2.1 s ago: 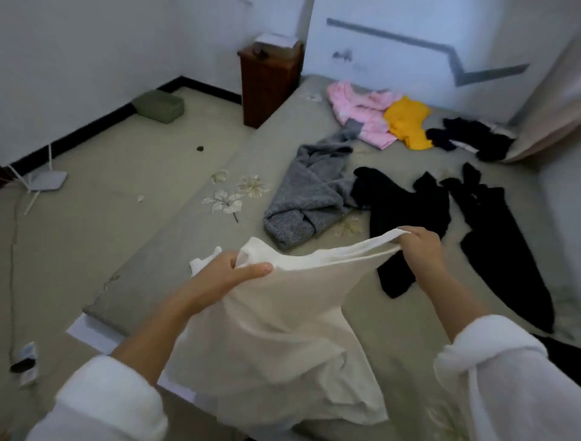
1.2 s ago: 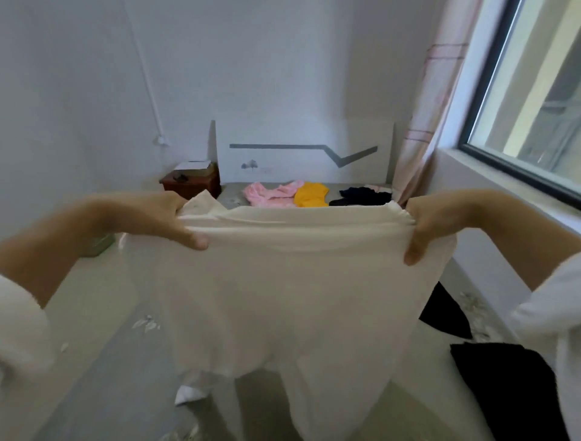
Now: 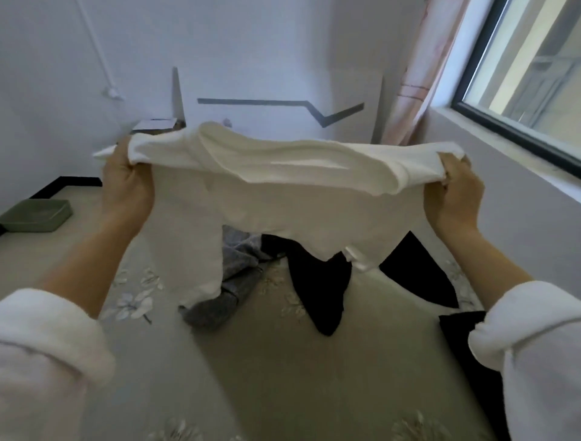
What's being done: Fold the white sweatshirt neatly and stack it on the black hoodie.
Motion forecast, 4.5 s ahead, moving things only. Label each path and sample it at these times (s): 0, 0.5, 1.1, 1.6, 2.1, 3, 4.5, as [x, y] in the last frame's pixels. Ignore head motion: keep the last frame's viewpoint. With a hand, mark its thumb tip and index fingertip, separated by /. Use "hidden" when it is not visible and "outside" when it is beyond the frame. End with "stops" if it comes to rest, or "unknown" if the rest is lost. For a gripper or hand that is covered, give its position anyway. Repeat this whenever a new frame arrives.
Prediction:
white sweatshirt: [290, 195] [282, 340] [279, 392] [277, 381] [276, 368] [274, 340] [279, 339]
left hand: [142, 151]/[160, 149] [178, 404]/[189, 389] outside outside [232, 330]/[234, 319] [221, 279]/[218, 280] [233, 281]/[224, 268]
right hand: [432, 174]/[429, 164] [404, 373]/[410, 392] outside outside [326, 333]/[325, 328] [320, 279]/[323, 281] [331, 286]/[342, 270]

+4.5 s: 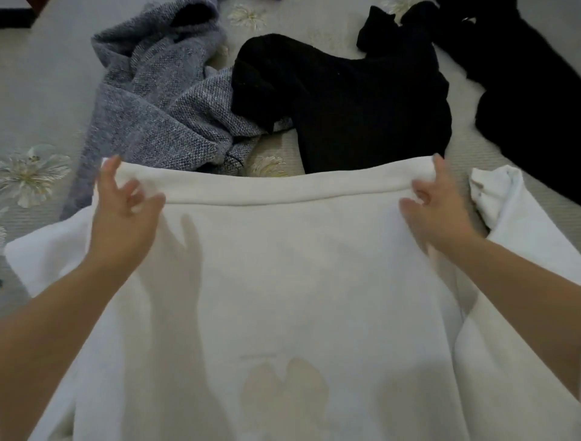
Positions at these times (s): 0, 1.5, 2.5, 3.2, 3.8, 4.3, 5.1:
white sweatshirt: [281, 336] [335, 407] [295, 427] [347, 401] [303, 380] [310, 390] [300, 395]
left hand: [159, 193]/[126, 159] outside outside [397, 258]/[372, 259] [226, 258]/[237, 251] [237, 285]/[235, 227] [301, 372]/[282, 323]
right hand: [402, 196]/[431, 157] outside outside/[428, 411] outside/[426, 407] outside/[427, 379] outside [366, 439]/[370, 377]

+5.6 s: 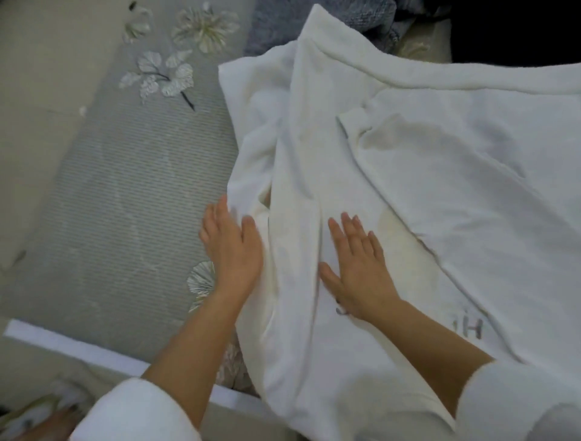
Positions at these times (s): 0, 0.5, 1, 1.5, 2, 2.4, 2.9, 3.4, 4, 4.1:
white sweatshirt: [418, 241] [389, 236] [373, 240] [350, 245] [332, 221] [373, 235] [415, 229] [437, 231] [429, 241] [430, 244]
left hand: [244, 216]/[224, 197] [244, 170]/[243, 174] [128, 240]/[130, 241] [118, 221]/[118, 218] [222, 315]/[235, 269] [281, 326]/[298, 267] [253, 328]/[256, 275] [264, 332]/[284, 311] [239, 362]/[252, 326] [246, 363]/[256, 331]
right hand: [321, 261]/[332, 218] [307, 266]/[320, 226] [306, 262]/[320, 223] [289, 216]/[288, 208] [205, 211]/[218, 208] [431, 153]/[392, 152] [478, 148]/[487, 133] [553, 198]/[574, 173] [476, 270]/[490, 258] [484, 270]/[507, 266]

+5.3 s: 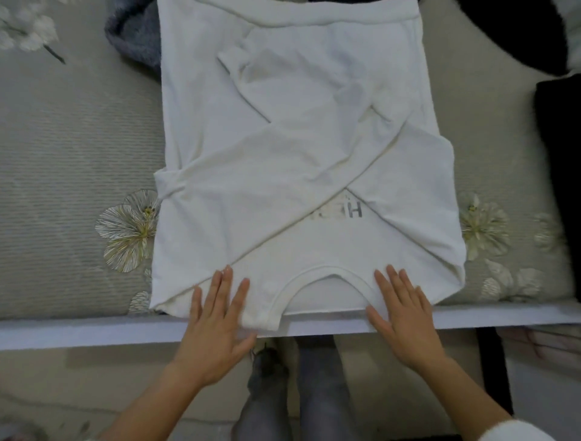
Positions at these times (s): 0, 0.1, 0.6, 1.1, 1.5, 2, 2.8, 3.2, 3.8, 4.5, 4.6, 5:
white sweatshirt: [304, 159] [305, 161] [309, 162] [316, 166] [316, 203] [321, 149] [309, 127] [298, 127] [293, 133] [230, 88] [221, 93] [221, 108]
left hand: [256, 332]/[243, 279] [247, 344]/[253, 284] [231, 312]/[259, 268] [255, 289]/[242, 308] [251, 288]/[241, 313] [218, 126]/[208, 132] [281, 121]/[270, 97] [350, 134]/[335, 112] [373, 158]/[367, 126] [192, 102]/[221, 105] [159, 105]/[192, 110] [185, 133]/[176, 126]
right hand: [369, 304]/[378, 270] [379, 329]/[382, 282] [393, 315]/[393, 277] [418, 302]/[399, 281] [442, 297]/[460, 313] [432, 105]/[442, 114] [364, 103]/[361, 79] [395, 119]/[397, 95] [424, 138]/[423, 145] [239, 87]/[227, 53] [208, 94]/[196, 57] [223, 117]/[219, 109]

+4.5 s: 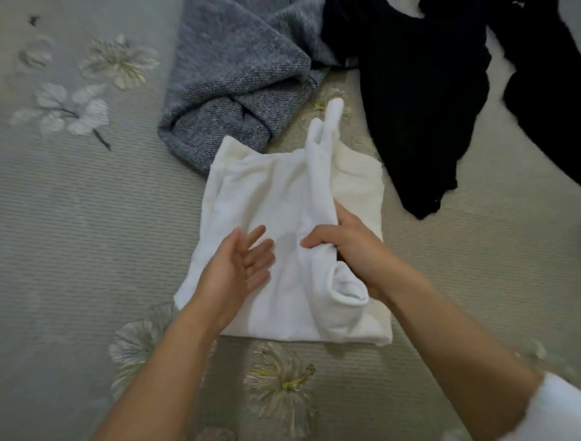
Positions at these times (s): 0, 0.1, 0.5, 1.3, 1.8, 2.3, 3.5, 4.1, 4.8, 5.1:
white sweatshirt: [290, 241] [288, 241] [296, 238] [298, 288] [293, 289] [297, 283] [297, 282] [293, 283] [401, 347] [521, 340]
left hand: [241, 228]/[269, 227] [204, 229]/[237, 228] [228, 269]/[218, 248] [226, 270]/[241, 259] [233, 304]/[166, 278] [199, 316]/[199, 321] [243, 312]/[209, 280] [217, 337]/[214, 328] [430, 393]/[402, 357] outside
right hand: [301, 242]/[292, 202] [264, 242]/[256, 197] [271, 247]/[267, 233] [307, 352]/[317, 369] [320, 256]/[323, 237] [271, 258]/[272, 219] [331, 262]/[331, 228] [363, 283]/[367, 273] outside outside

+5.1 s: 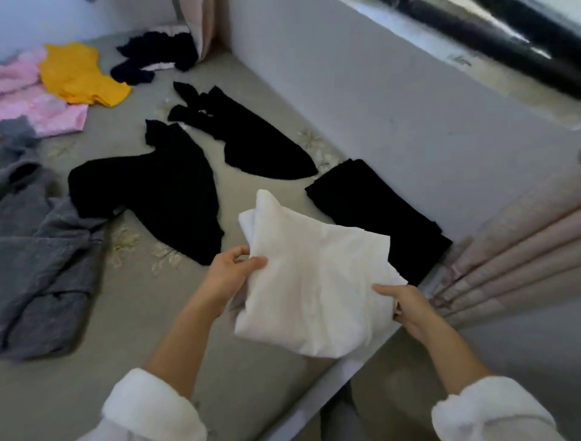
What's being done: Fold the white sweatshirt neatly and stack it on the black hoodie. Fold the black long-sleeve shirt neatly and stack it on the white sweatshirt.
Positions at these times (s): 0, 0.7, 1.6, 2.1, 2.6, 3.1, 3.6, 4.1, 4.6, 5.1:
white sweatshirt: [313, 277] [384, 226] [361, 235] [361, 236] [372, 230] [383, 220] stops
black long-sleeve shirt: [168, 189] [168, 189] [168, 189] [168, 189] [168, 189] [168, 189] [170, 193] [189, 218] [251, 290] [258, 312]
left hand: [267, 260]/[264, 254] [391, 162]/[398, 161] [366, 226]/[343, 226] [377, 249]/[366, 251] [356, 252]/[345, 237] [227, 301]/[216, 299] [205, 247]/[185, 241] [215, 257]/[209, 263] [251, 318]/[249, 321] [216, 361]/[211, 365]
right hand: [371, 287]/[374, 283] [446, 236]/[445, 233] [418, 232]/[435, 236] [420, 252]/[431, 254] [385, 237]/[386, 222] [282, 270]/[277, 259] [221, 241]/[218, 230] [207, 215]/[211, 213] [288, 300]/[295, 295] [312, 283]/[316, 281]

